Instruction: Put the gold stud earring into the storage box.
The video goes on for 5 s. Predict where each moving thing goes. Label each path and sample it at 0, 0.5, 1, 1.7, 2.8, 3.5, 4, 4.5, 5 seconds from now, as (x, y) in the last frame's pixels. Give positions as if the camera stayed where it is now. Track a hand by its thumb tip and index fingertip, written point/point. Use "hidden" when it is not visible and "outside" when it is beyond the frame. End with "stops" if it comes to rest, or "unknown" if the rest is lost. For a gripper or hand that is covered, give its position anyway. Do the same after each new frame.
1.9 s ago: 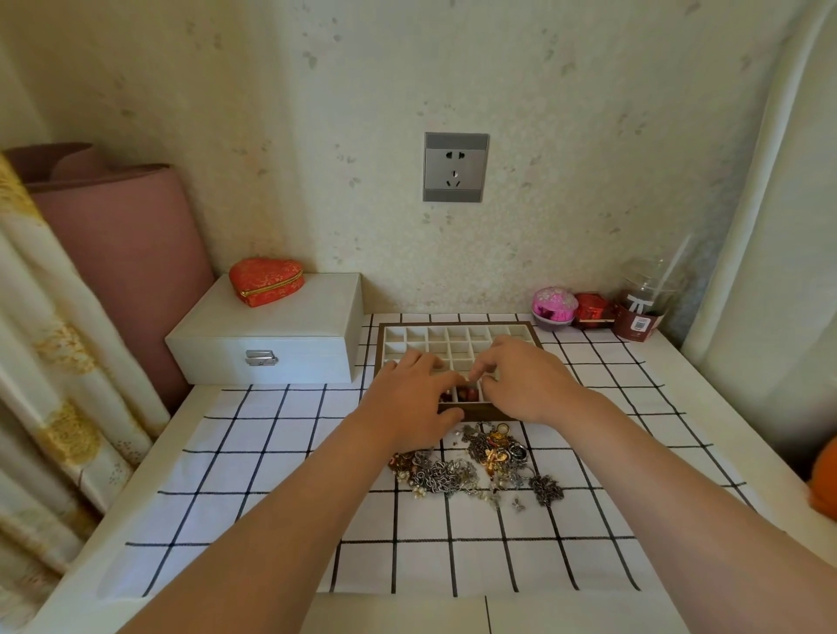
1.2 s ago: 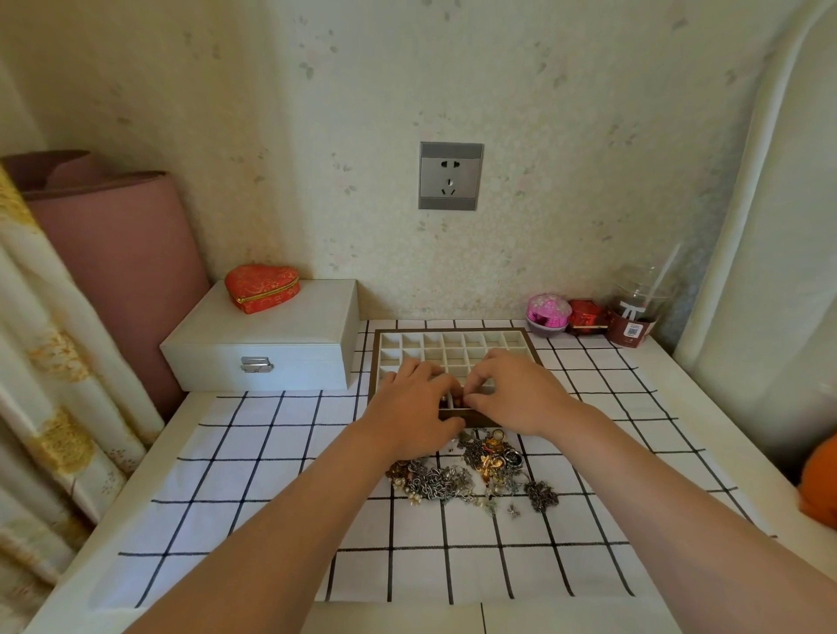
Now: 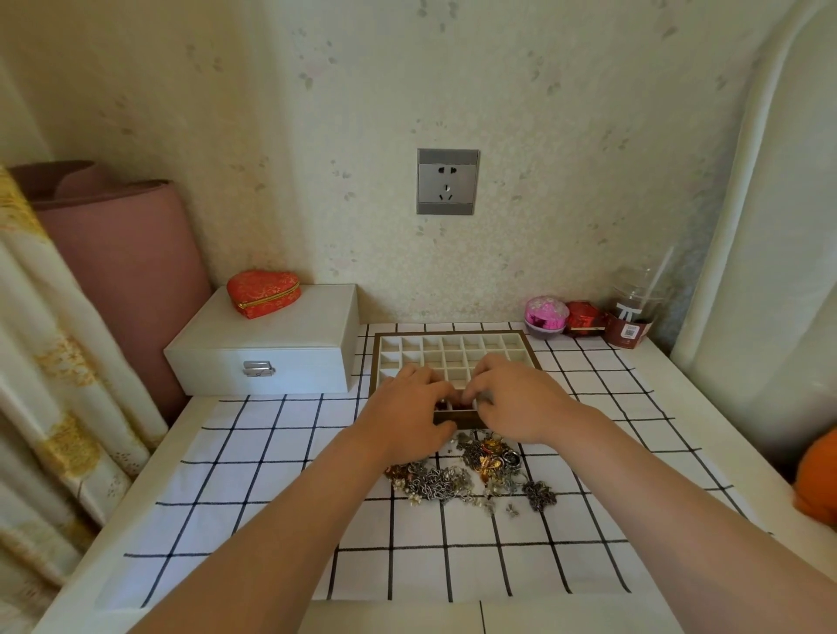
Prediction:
orange-gold stud earring: (488, 463) (488, 463) (489, 423) (481, 387) (485, 395) (487, 398) stops
gold stud earring: (490, 446) (490, 446) (490, 446) (490, 446) (490, 446) (490, 446) (490, 446) (488, 448) (492, 401)
left hand: (458, 419)/(462, 394) (469, 449)/(472, 445) (487, 425)/(484, 420) (479, 372)/(478, 371) (481, 416)/(486, 380) (488, 415)/(489, 379) (473, 409)/(478, 388) (471, 441)/(487, 429) (490, 405)/(489, 402)
right hand: (475, 400)/(456, 402) (492, 457)/(475, 447) (489, 426)/(491, 435) (488, 385)/(479, 386) (492, 391)/(486, 390) (493, 381)/(485, 380) (499, 389)/(482, 392) (495, 445)/(477, 429) (495, 402)/(491, 410)

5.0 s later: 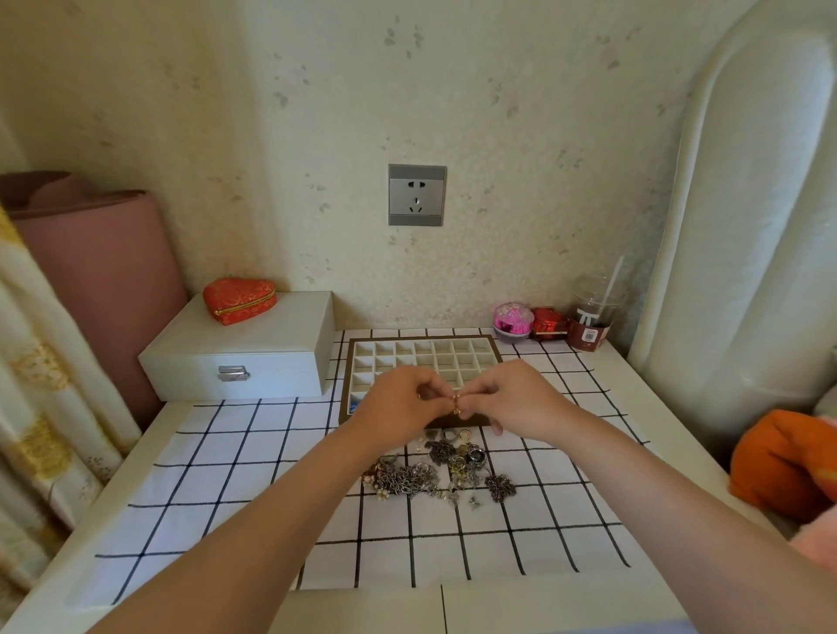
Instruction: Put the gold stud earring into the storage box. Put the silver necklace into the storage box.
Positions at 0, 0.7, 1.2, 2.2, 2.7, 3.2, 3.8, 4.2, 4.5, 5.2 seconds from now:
gold stud earring: (456, 400) (477, 397) (476, 400) hidden hidden (472, 402) stops
small silver ring: hidden hidden hidden (452, 433) (441, 399) (466, 356) (491, 395) (493, 399) hidden hidden
left hand: (455, 403)/(453, 401) (459, 413)/(460, 388) (449, 418)/(461, 385) (435, 424)/(442, 419) (447, 403)/(451, 395) (463, 353)/(461, 355) (480, 420)/(481, 389) (477, 425)/(485, 390) (461, 418)/(466, 414) (457, 459)/(455, 454)
right hand: (459, 401)/(456, 408) (476, 388)/(479, 395) (474, 387)/(476, 397) (447, 425)/(438, 428) (448, 402)/(445, 409) (473, 356)/(470, 355) (494, 389)/(491, 397) (503, 391)/(484, 398) (475, 415)/(463, 421) (468, 461)/(459, 440)

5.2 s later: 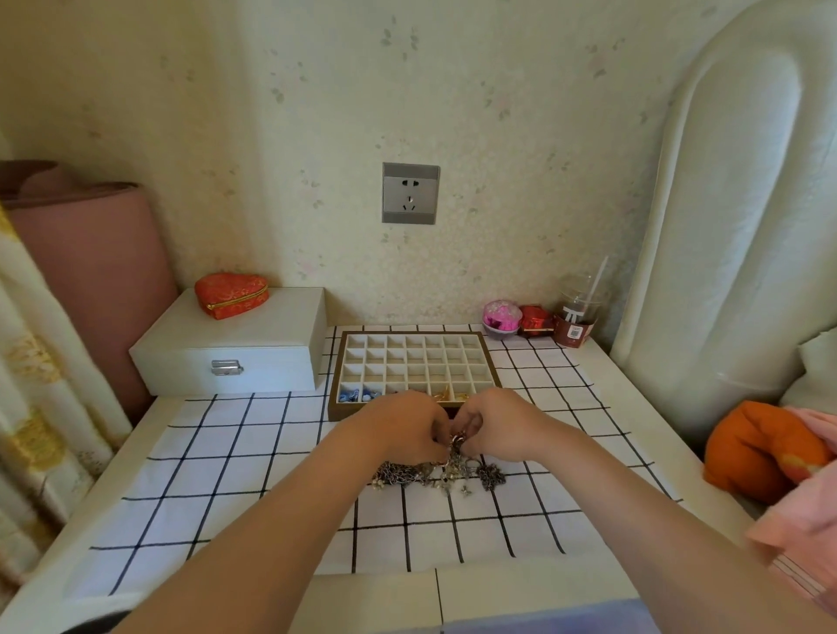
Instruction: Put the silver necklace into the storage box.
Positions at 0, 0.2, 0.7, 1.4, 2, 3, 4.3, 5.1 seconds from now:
silver necklace with ring pendant: (458, 442) (459, 427) (450, 371) (460, 351) (477, 360) (485, 361) (483, 371) (483, 374)
left hand: (450, 450)/(448, 446) (437, 447)/(437, 441) (444, 399)/(442, 383) (403, 355)/(393, 380) (393, 321)/(399, 343) (490, 295)/(484, 312) (483, 347)/(491, 351) (484, 383)/(481, 366)
right hand: (460, 452)/(451, 433) (458, 433)/(448, 424) (457, 372)/(434, 363) (467, 345)/(449, 342) (490, 361)/(489, 357) (483, 321)/(485, 338) (492, 358)/(480, 351) (486, 382)/(473, 363)

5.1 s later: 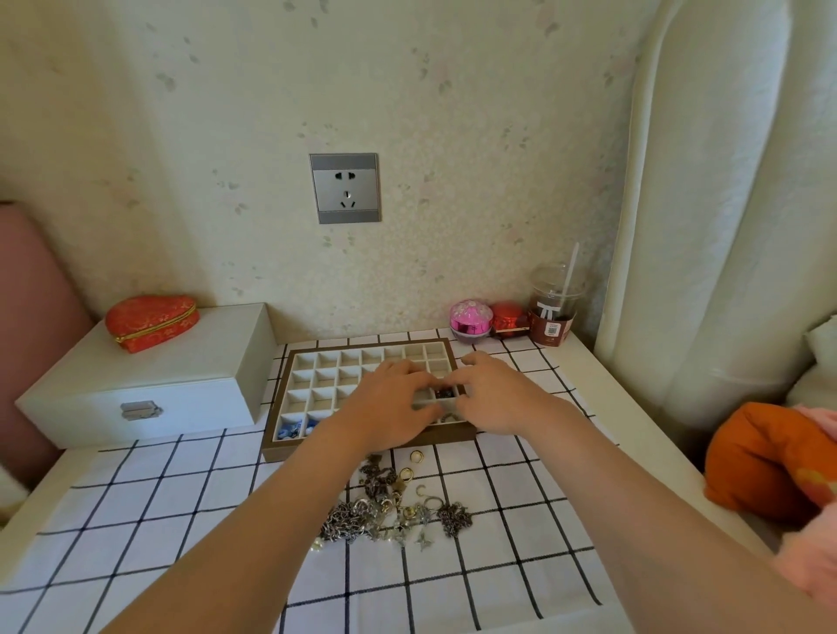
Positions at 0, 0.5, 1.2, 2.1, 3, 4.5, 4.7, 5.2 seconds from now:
dark silver chain necklace: (454, 518) (454, 518) (437, 484) (383, 438) (378, 409) (418, 350) (413, 366) (417, 384)
left hand: (446, 402)/(444, 380) (422, 470)/(426, 459) (422, 459)/(435, 432) (392, 378)/(397, 389) (381, 335)/(389, 344) (409, 304)/(418, 300) (403, 319)/(410, 316) (419, 369)/(423, 367)
right hand: (449, 400)/(436, 377) (435, 492)/(432, 483) (437, 460)/(434, 465) (431, 395)/(430, 417) (381, 372)/(378, 361) (405, 362)/(404, 356) (411, 362)/(416, 371) (437, 367)/(423, 366)

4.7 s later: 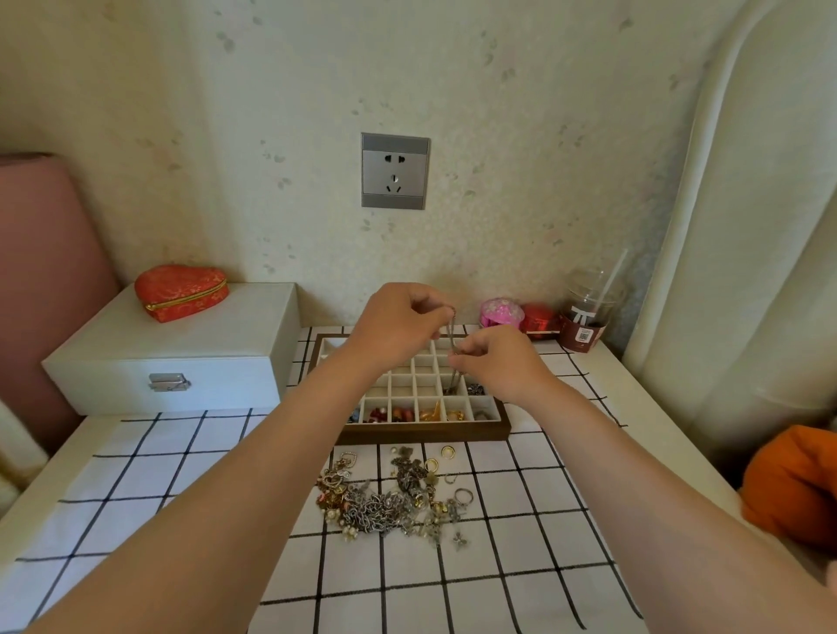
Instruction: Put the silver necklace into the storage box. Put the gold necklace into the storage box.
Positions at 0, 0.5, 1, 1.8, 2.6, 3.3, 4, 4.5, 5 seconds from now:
dark silver chain necklace: (452, 359) (451, 379) (449, 389) hidden (452, 392) stops
pale gold round earring: (447, 451) (447, 451) (447, 451) (447, 451) (452, 451) (427, 377) (430, 378) hidden hidden
small gold hoop earring: (432, 464) (432, 464) (432, 464) (432, 464) (432, 464) (432, 464) (432, 464) (436, 453) (429, 409)
left hand: (447, 311)/(455, 309) (455, 363)/(458, 362) (445, 392)/(449, 376) (416, 422)/(421, 419) (434, 458)/(442, 448) (410, 386)/(409, 366) (410, 434)/(397, 372) (428, 451)/(432, 452) (433, 422)/(433, 405)
right hand: (448, 356)/(452, 366) (472, 363)/(457, 360) (471, 387)/(445, 386) (453, 407)/(434, 402) (461, 458)/(450, 457) (427, 373)/(429, 378) (432, 374)/(425, 374) (428, 462)/(433, 459) (426, 419)/(431, 411)

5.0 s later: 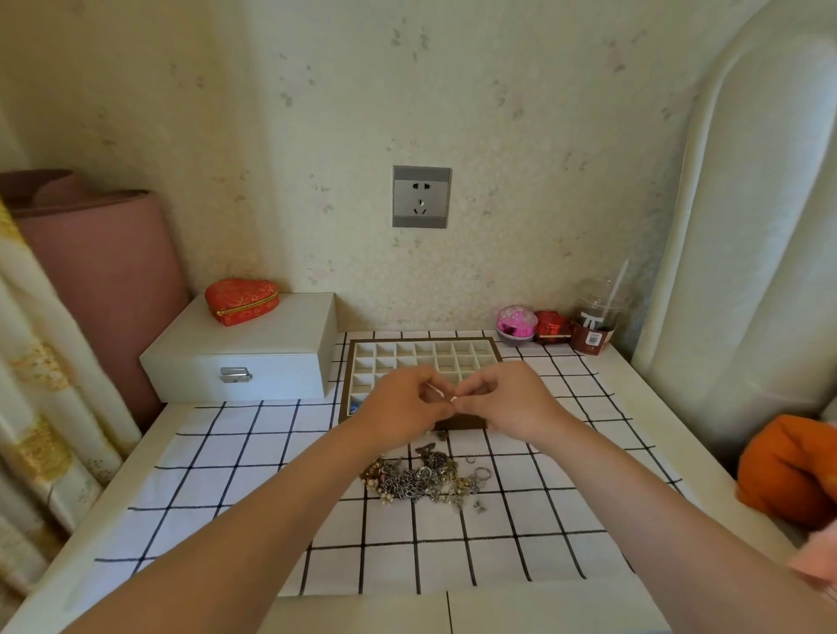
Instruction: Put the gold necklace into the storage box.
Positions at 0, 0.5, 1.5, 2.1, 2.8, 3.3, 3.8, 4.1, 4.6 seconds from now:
small gold hoop earring: (452, 399) (447, 353) (457, 367) (447, 382) hidden hidden hidden hidden hidden
small dark silver earring: (439, 435) (439, 435) (439, 435) (439, 435) (439, 435) (425, 455) (438, 426) (439, 401) (428, 381)
left hand: (456, 408)/(455, 394) (445, 353)/(448, 357) (459, 386)/(456, 368) (448, 395)/(447, 374) (433, 403)/(436, 382) (420, 466)/(423, 459) (426, 437)/(433, 432) (439, 412)/(443, 399) (436, 383)/(434, 383)
right hand: (450, 405)/(454, 398) (447, 360)/(447, 354) (467, 359)/(460, 367) (455, 372)/(451, 375) (453, 372)/(439, 371) (428, 457)/(419, 451) (440, 416)/(437, 428) (442, 398)/(440, 413) (427, 390)/(424, 374)

